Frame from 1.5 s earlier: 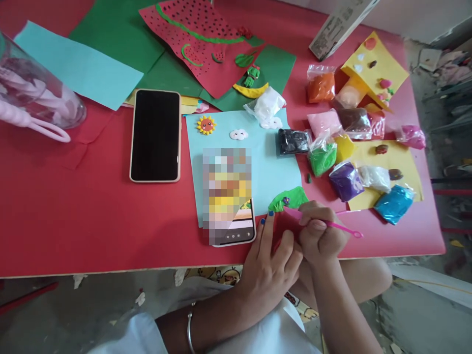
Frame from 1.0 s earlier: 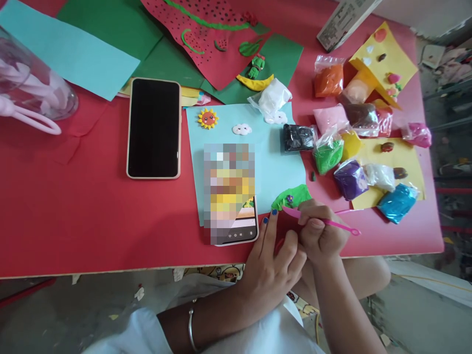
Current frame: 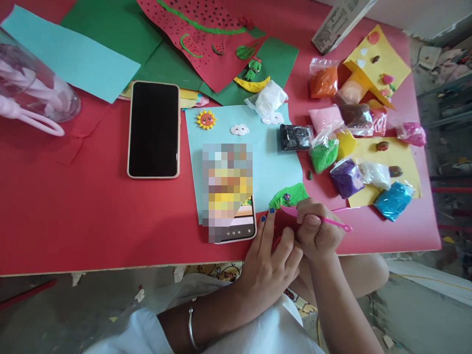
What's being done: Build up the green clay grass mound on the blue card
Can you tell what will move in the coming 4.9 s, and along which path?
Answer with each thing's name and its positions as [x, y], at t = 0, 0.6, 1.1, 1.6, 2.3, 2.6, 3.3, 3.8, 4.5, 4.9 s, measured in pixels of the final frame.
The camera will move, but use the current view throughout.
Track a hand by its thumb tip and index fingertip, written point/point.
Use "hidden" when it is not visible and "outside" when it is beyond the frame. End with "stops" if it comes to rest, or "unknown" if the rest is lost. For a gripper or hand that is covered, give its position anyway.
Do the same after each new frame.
pink plastic clay tool: [316, 218] [321, 218] [316, 218] [343, 218] [353, 234] [331, 230] [317, 233] [317, 233] [324, 230] [330, 225]
left hand: [292, 250]/[292, 243] [293, 250]/[293, 242] [291, 249]/[294, 238] [291, 248]/[291, 233] [300, 238]/[296, 218] [301, 237]/[298, 215] [298, 240]/[299, 225] [296, 240]/[293, 222] [293, 241]/[290, 222] [292, 237]/[289, 219]
right hand: [311, 216]/[297, 224] [317, 215]/[299, 224] [316, 214]/[299, 223] [347, 214]/[315, 223] [360, 234]/[328, 231] [332, 230]/[309, 226] [318, 232]/[297, 229] [320, 234]/[296, 231] [324, 232]/[302, 228] [330, 225]/[311, 224]

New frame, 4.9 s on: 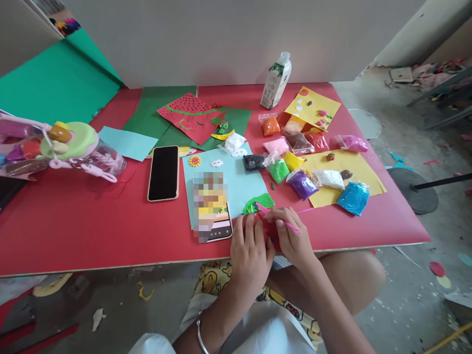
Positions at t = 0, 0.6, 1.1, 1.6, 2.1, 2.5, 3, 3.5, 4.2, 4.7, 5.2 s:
pink plastic clay tool: [278, 218] [278, 220] [274, 222] [279, 220] [268, 222] [265, 225] [261, 227] [290, 204] [259, 186] stops
left hand: [265, 237]/[260, 222] [266, 237]/[260, 222] [264, 238]/[260, 224] [262, 243]/[259, 228] [265, 243]/[263, 227] [271, 251]/[266, 234] [268, 252]/[267, 238] [276, 251]/[266, 240] [279, 245]/[266, 232] stops
right hand: [277, 219]/[266, 220] [275, 220]/[264, 222] [271, 221]/[260, 222] [277, 219]/[264, 216] [266, 220]/[255, 220] [264, 225]/[252, 222] [260, 228]/[248, 223] [272, 203]/[282, 208] [251, 195]/[256, 203] stops

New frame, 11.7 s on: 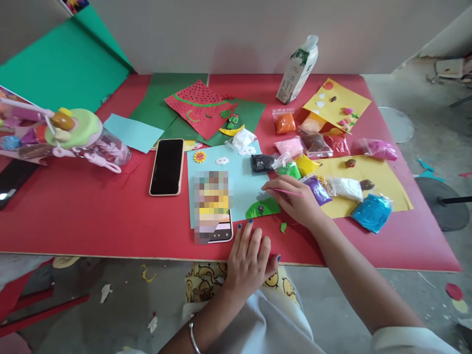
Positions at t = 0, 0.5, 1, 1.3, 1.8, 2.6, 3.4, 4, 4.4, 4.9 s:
pink plastic clay tool: [284, 192] [306, 220] [303, 222] stops
small green clay scrap: [283, 227] [283, 227] [282, 231] [280, 237] [282, 235] hidden [281, 227] stops
left hand: [276, 253]/[267, 239] [266, 244]/[273, 239] [277, 237]/[278, 230] [278, 238]/[282, 239] [272, 240]/[280, 238] [264, 248]/[258, 226] [262, 258]/[261, 233] [225, 235]/[206, 219] [223, 235]/[211, 218] [226, 236]/[212, 222]
right hand: [271, 191]/[264, 192] [306, 215]/[285, 208] [289, 234]/[281, 230] [291, 238]/[285, 238] [291, 235]/[284, 233] [264, 229]/[253, 213] [275, 232]/[264, 218] [278, 225]/[266, 216] [275, 221]/[264, 215] [272, 216]/[265, 208]

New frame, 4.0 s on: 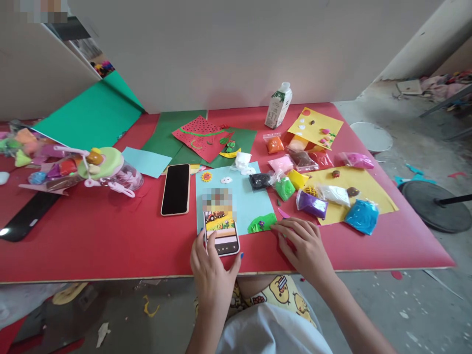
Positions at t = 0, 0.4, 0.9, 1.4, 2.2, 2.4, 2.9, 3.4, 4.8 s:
small green clay scrap: [285, 236] [285, 236] [285, 236] [285, 236] [288, 253] [291, 241] [293, 234] [294, 233] [296, 240]
left hand: [233, 248]/[215, 233] [231, 248]/[219, 232] [235, 248]/[220, 235] [254, 256]/[257, 249] [280, 252]/[288, 254] [263, 246]/[273, 246] [266, 238]/[272, 239] [263, 238]/[272, 241] [301, 263]/[300, 244]
right hand: [280, 234]/[269, 226] [277, 230]/[267, 225] [275, 226]/[267, 219] [289, 238]/[282, 233] [288, 252]/[288, 256] [294, 241]/[293, 244] [294, 234]/[288, 233] [296, 233]/[289, 231] [279, 199]/[278, 198]

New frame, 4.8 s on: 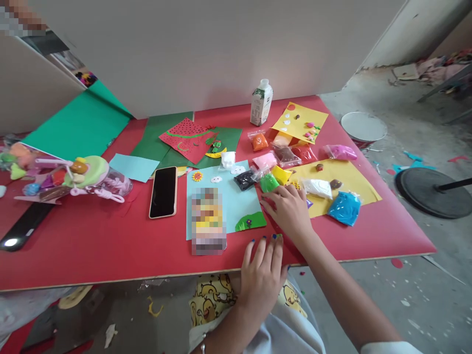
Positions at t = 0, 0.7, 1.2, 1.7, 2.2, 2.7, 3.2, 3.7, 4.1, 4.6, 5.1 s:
small green clay scrap: [277, 237] [269, 242] [265, 246] [275, 238] stops
left hand: [283, 258]/[282, 240] [265, 246]/[271, 242] [258, 247]/[266, 249] [245, 239]/[251, 239] [249, 233]/[253, 234] [249, 234]/[255, 233] [243, 233]/[249, 233] [245, 232]/[249, 234] [247, 228]/[248, 229] [250, 229]/[252, 227] [251, 229]/[250, 225]
right hand: [262, 197]/[263, 196] [267, 243]/[267, 243] [267, 245]/[267, 247] [276, 228]/[271, 230] [269, 241]/[263, 243] [270, 242]/[267, 243] [268, 231]/[264, 231] [263, 229]/[259, 229] stops

